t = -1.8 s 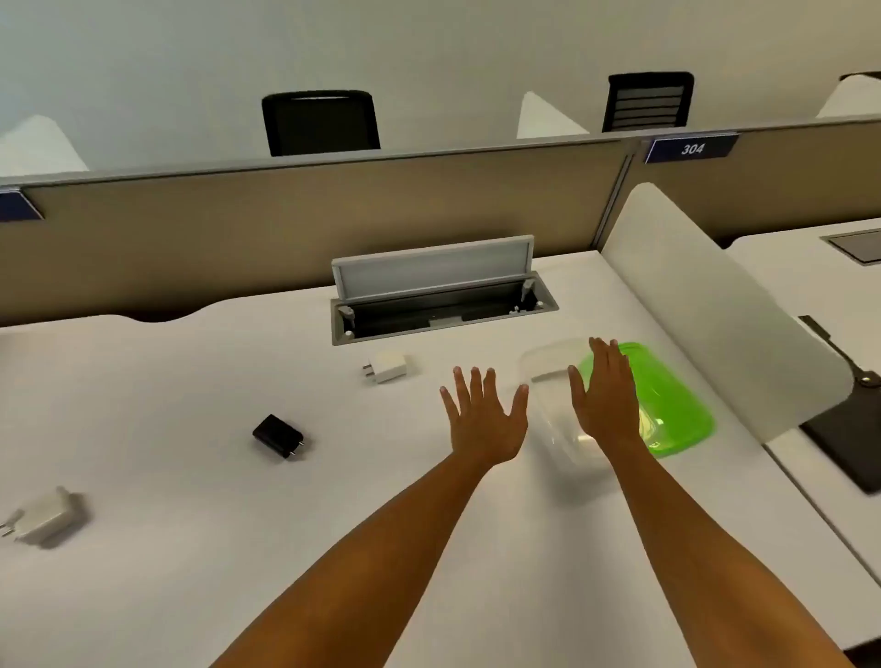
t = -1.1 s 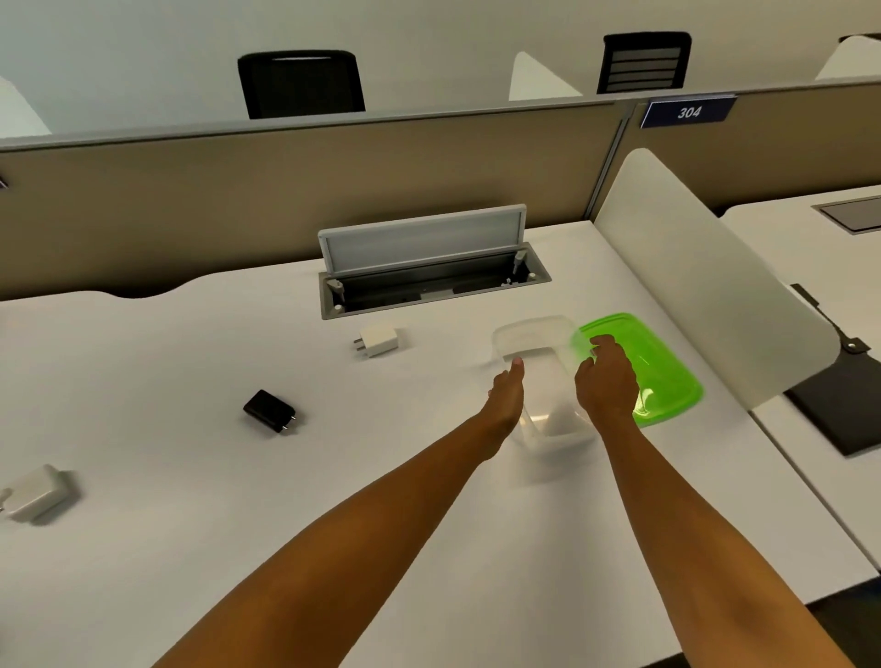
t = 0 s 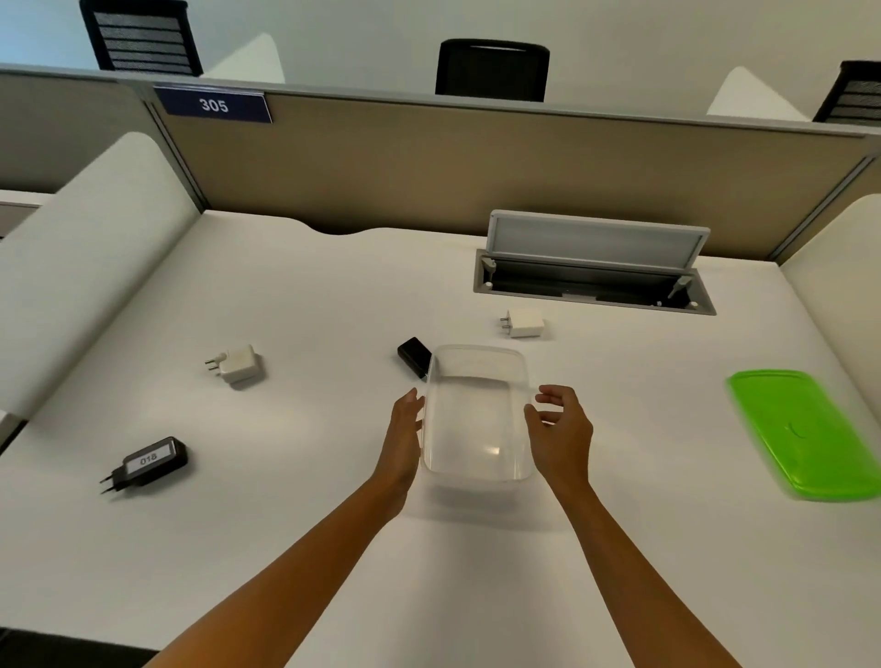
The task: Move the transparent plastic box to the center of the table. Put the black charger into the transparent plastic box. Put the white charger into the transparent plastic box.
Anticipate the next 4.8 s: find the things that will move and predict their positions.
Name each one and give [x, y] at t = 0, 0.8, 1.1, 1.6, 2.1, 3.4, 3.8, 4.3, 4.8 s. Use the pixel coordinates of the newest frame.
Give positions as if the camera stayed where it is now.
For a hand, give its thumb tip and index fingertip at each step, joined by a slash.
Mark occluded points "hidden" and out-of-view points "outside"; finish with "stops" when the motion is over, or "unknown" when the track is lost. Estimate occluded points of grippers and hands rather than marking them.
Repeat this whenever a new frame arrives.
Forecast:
transparent plastic box: [476, 416] [457, 379] stops
small black charger: [414, 357] [414, 357] [417, 360] [397, 322] [472, 422] [455, 424] stops
white charger: [526, 322] [526, 322] [526, 322] [526, 322] [526, 322] [526, 322] [521, 324] [531, 337] [461, 368]
left hand: [414, 395]/[421, 389] [376, 421]/[353, 390] [378, 420]/[356, 391] [375, 420]/[357, 390] [371, 413]/[353, 389] [400, 361]/[405, 359] [382, 410]/[388, 391] stops
right hand: [532, 408]/[542, 393] [429, 318]/[444, 299] [401, 354]/[416, 334] [385, 321]/[403, 306] [461, 426]/[472, 404] [506, 342]/[499, 333] [517, 341]/[527, 311] [522, 341]/[539, 325] [453, 385]/[459, 353]

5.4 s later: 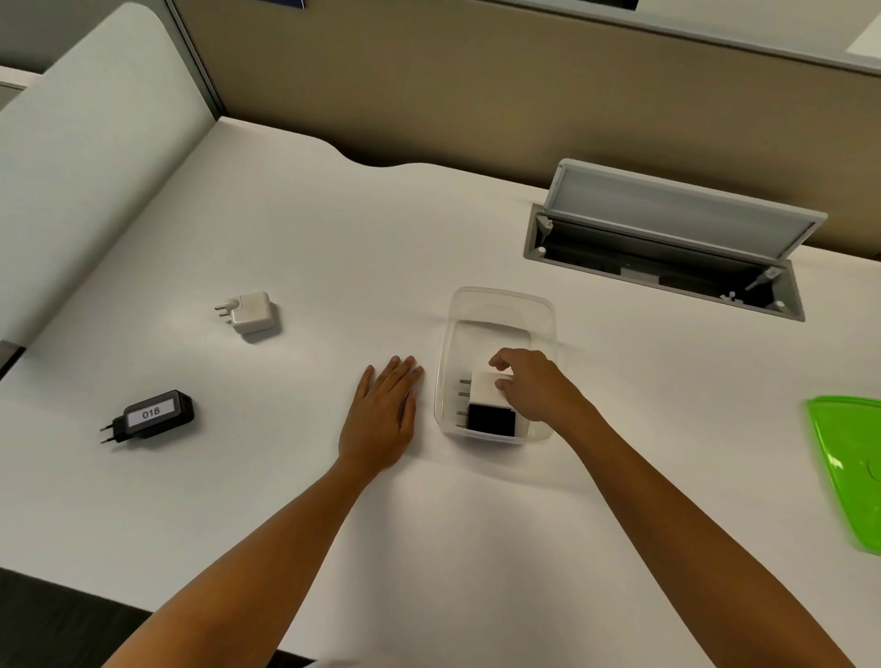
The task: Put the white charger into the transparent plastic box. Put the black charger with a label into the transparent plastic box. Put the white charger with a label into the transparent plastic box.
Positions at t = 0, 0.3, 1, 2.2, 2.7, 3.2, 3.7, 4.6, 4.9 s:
black charger with label: [154, 413] [154, 413] [154, 413] [390, 380] [510, 358] [507, 364] stops
white charger with label: [251, 313] [251, 313] [251, 313] [251, 313] [251, 313] [251, 313] [251, 312] [350, 323] [472, 304]
left hand: [408, 392]/[416, 366] [409, 395]/[416, 366] [260, 425]/[229, 386] [388, 396]/[378, 369] [502, 364]/[507, 336] [494, 363]/[507, 347] [307, 329]/[290, 306] [357, 340]/[335, 316] [477, 327]/[470, 281]
right hand: [499, 379]/[494, 359] [516, 353]/[511, 338] [582, 429]/[585, 405] [582, 431]/[587, 406] [579, 427]/[587, 404] stops

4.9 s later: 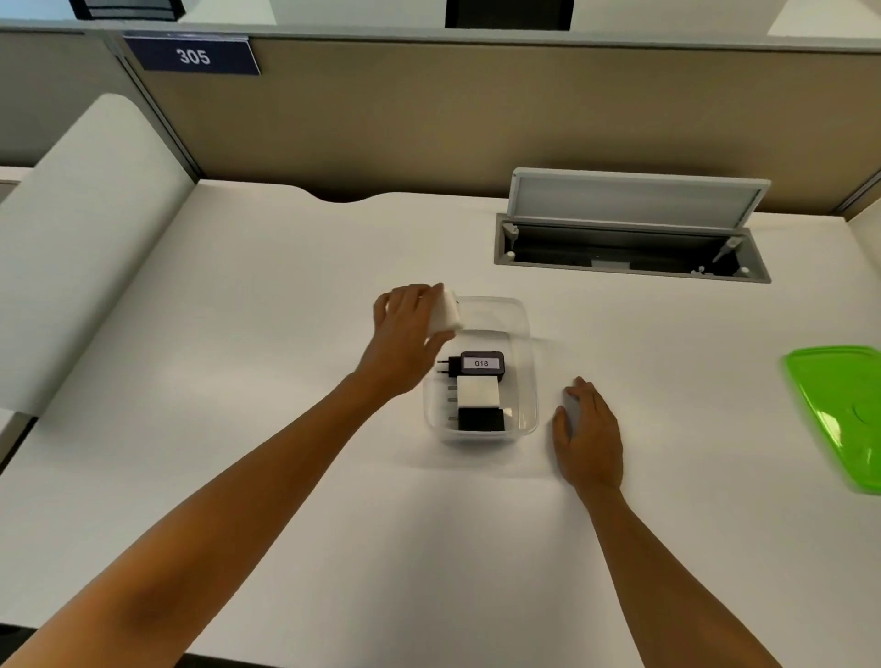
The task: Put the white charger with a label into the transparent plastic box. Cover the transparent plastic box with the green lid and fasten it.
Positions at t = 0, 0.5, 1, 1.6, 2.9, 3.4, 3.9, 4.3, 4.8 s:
white charger with label: [443, 311] [482, 329] [487, 334] [486, 337] [486, 337] [486, 337] [486, 337] hidden hidden
green plastic lid: [844, 413] [844, 413] [844, 413] [844, 413] [874, 444] [752, 406] [589, 339] [498, 366] [474, 371]
left hand: [450, 332]/[438, 290] [477, 350]/[480, 307] [479, 340]/[478, 334] [497, 337]/[497, 320] [452, 334]/[439, 316] [443, 333]/[428, 311] [428, 329]/[426, 316] [413, 354]/[421, 350] [425, 364]/[417, 351]
right hand: [563, 412]/[573, 390] [563, 411]/[572, 389] [561, 411]/[573, 388] [580, 420]/[590, 394] [753, 423]/[751, 417] [673, 369]/[672, 363] [628, 316]/[633, 306] [540, 343]/[541, 337] [526, 347]/[532, 336]

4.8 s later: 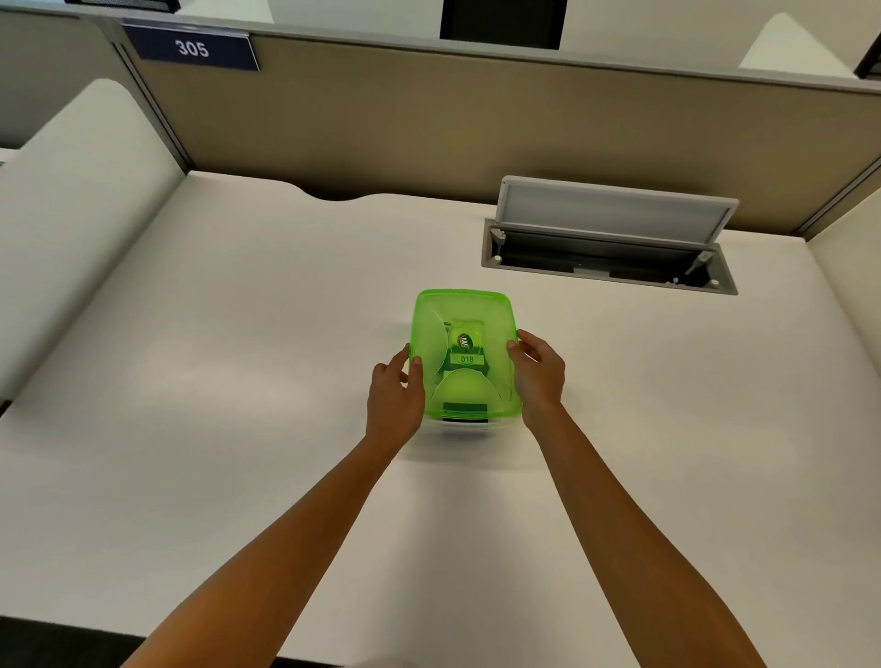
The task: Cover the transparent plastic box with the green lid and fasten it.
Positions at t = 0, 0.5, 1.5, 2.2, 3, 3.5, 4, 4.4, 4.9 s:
transparent plastic box: [465, 369] [466, 370] [466, 371] [470, 382] [482, 385] [480, 395] stops
green plastic lid: [465, 354] [464, 359] [468, 365] [470, 378] [483, 377] [481, 385] stops
left hand: [414, 357]/[406, 346] [424, 395]/[411, 392] [420, 406]/[412, 395] [440, 398]/[416, 408] [418, 378]/[410, 398] [429, 326]/[414, 361] [433, 316]/[409, 347] [431, 317]/[411, 349] [459, 369]/[467, 337]
right hand: [511, 345]/[517, 335] [501, 377]/[516, 356] [506, 405]/[515, 408] [522, 396]/[535, 390] [549, 363]/[553, 365] [541, 363]/[540, 358] [547, 346]/[538, 364] [544, 344]/[540, 361] [514, 368]/[512, 342]

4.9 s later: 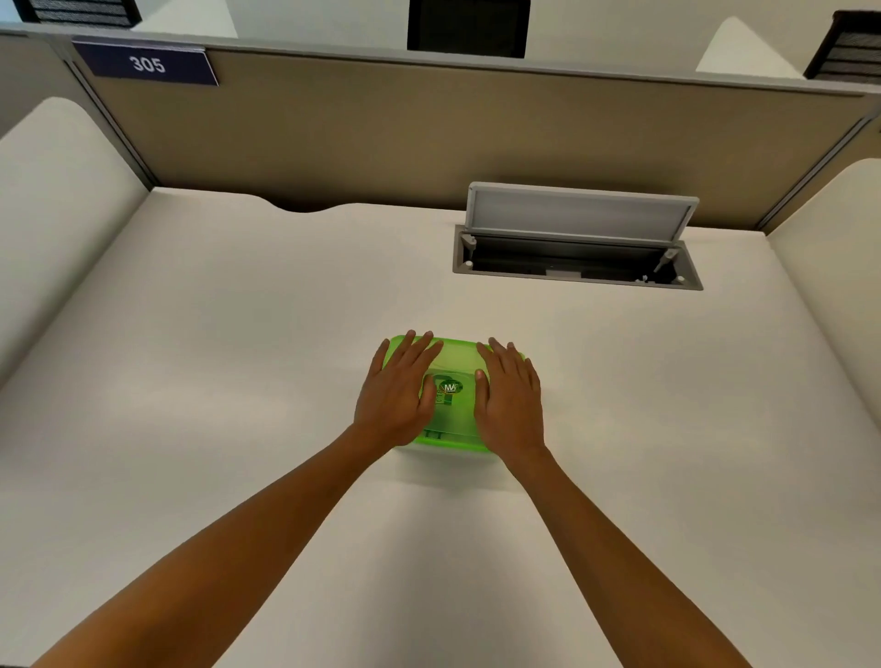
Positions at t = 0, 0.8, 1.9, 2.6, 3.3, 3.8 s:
transparent plastic box: [452, 399] [452, 399] [454, 399] [451, 402] [462, 296] [460, 289]
green plastic lid: [452, 391] [452, 392] [454, 393] [451, 393] [461, 291] [460, 284]
left hand: [429, 377]/[436, 344] [433, 372]/[430, 339] [384, 362]/[391, 358] [374, 373]/[388, 380] [400, 279]/[402, 277] [403, 272]/[404, 274]
right hand: [484, 373]/[481, 347] [475, 372]/[482, 345] [526, 379]/[530, 364] [523, 392]/[514, 387] [517, 293]/[517, 280] [518, 281]/[519, 277]

